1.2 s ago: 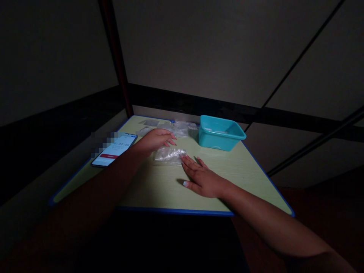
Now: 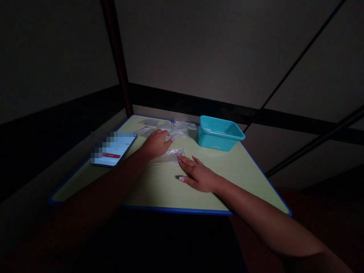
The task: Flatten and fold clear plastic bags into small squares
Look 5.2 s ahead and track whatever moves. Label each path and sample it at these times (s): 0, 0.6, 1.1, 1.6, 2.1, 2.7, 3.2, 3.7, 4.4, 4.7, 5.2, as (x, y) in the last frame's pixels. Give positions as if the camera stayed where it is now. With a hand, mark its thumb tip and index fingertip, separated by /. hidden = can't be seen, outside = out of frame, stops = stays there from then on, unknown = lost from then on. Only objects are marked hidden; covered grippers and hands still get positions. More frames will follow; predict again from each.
left hand: (173, 140)/(173, 137) (187, 158)/(189, 145) (186, 155)/(185, 144) (187, 155)/(192, 149) (190, 173)/(193, 160) (184, 160)/(187, 154) (177, 157)/(181, 148) (179, 161)/(177, 147) (173, 139)/(176, 132) (174, 136)/(177, 138) (161, 121)/(169, 133)
right hand: (180, 180)/(175, 161) (179, 181)/(175, 164) (183, 179)/(176, 162) (184, 182)/(178, 165) (184, 183)/(177, 168) (184, 182)/(177, 165) (185, 175)/(179, 158) (185, 176)/(180, 159) (174, 165)/(170, 148) (170, 166)/(168, 151) (180, 166)/(176, 151)

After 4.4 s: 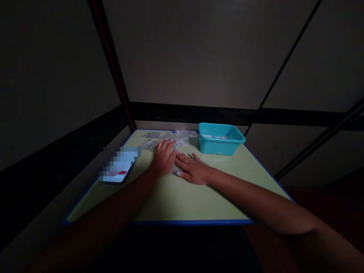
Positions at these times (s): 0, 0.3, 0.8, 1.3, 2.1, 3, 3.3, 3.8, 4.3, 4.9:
left hand: (175, 150)/(177, 143) (176, 148)/(179, 149) (161, 135)/(171, 145) (154, 136)/(169, 147) (147, 135)/(151, 151) (142, 136)/(147, 155) (143, 133)/(146, 155) (143, 133)/(150, 152) (190, 168)/(192, 152) (189, 180)/(187, 163)
right hand: (178, 176)/(173, 159) (174, 177)/(171, 163) (184, 177)/(179, 162) (182, 182)/(174, 166) (183, 174)/(176, 159) (183, 175)/(177, 161) unknown

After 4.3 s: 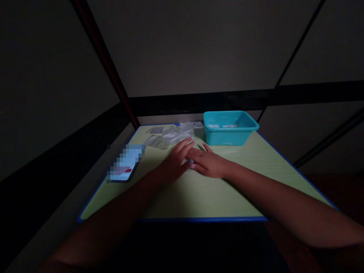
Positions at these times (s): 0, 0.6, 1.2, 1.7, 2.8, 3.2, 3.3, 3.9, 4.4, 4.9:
clear plastic bag: (183, 163) (183, 163) (195, 163) (195, 162) (197, 148) (195, 147) (195, 150) (194, 153) (198, 157) (197, 154)
left hand: (193, 162)/(197, 144) (195, 174)/(192, 156) (194, 173)/(192, 157) (193, 172)/(192, 156) (190, 154)/(193, 149) unknown
right hand: (191, 167)/(183, 157) (198, 154)/(201, 153) (197, 155)/(196, 153) (200, 156)/(195, 153) (200, 138)/(201, 142) (194, 149)/(194, 149) (195, 147)/(195, 151) (197, 153)/(195, 155) (195, 153)/(197, 155) (195, 149)/(197, 151)

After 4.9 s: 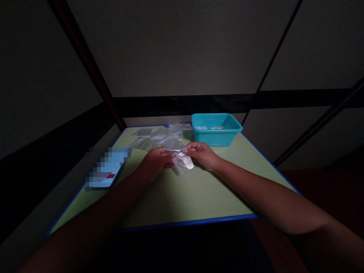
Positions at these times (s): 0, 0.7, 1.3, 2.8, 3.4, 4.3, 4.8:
clear plastic bag: (179, 158) (180, 153) (178, 151) (182, 158) (179, 157) (174, 154) (175, 172)
left hand: (178, 155)/(176, 154) (183, 159)/(181, 155) (176, 155)/(177, 150) (175, 153)/(176, 151) (177, 153)/(177, 148) (173, 149)/(175, 147) (182, 163)/(178, 165)
right hand: (183, 151)/(186, 153) (184, 152)/(187, 148) (185, 150)/(185, 146) (186, 152)/(185, 152) (185, 154)/(182, 152) (188, 144)/(184, 145) (183, 158)/(180, 150)

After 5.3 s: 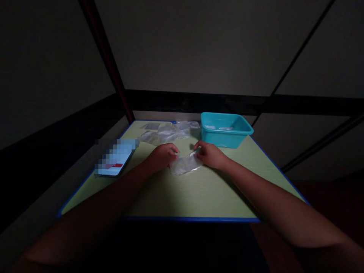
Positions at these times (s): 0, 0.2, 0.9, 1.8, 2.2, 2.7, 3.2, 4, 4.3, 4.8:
left hand: (178, 158)/(179, 154) (177, 156)/(178, 153) (180, 154)/(173, 160) (179, 158)/(177, 161) (179, 153)/(179, 157) (185, 162)/(181, 157) (185, 164)/(182, 159) (181, 181)/(185, 162) (180, 176)/(185, 161) (181, 160)/(183, 159)
right hand: (197, 156)/(194, 150) (195, 155)/(196, 152) (193, 160)/(195, 160) (191, 161)/(191, 159) (190, 159)/(191, 159) (190, 161)/(193, 161) (192, 165)/(193, 164) (197, 167)/(192, 162) (198, 165)/(195, 160) (198, 165)/(192, 159)

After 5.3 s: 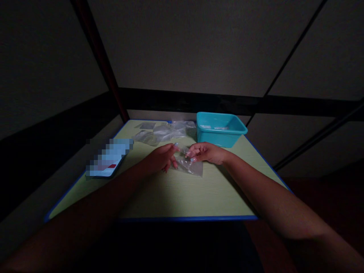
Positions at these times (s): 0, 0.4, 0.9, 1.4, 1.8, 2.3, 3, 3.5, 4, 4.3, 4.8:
left hand: (180, 145)/(180, 153) (179, 144)/(187, 155) (181, 150)/(181, 149) (175, 152)/(175, 148) (176, 152)/(176, 143) (179, 165)/(175, 144) (177, 167)/(175, 145) (173, 152)/(172, 155) (174, 151)/(173, 147) (184, 162)/(188, 148) (175, 152)/(175, 150)
right hand: (193, 162)/(189, 156) (192, 160)/(189, 154) (191, 158)/(186, 151) (188, 161)/(180, 152) (186, 160)/(181, 148) (183, 167)/(178, 149) (186, 157)/(186, 157) (185, 156)/(185, 157) (190, 175)/(181, 156) (184, 191)/(178, 165) (197, 164)/(188, 146)

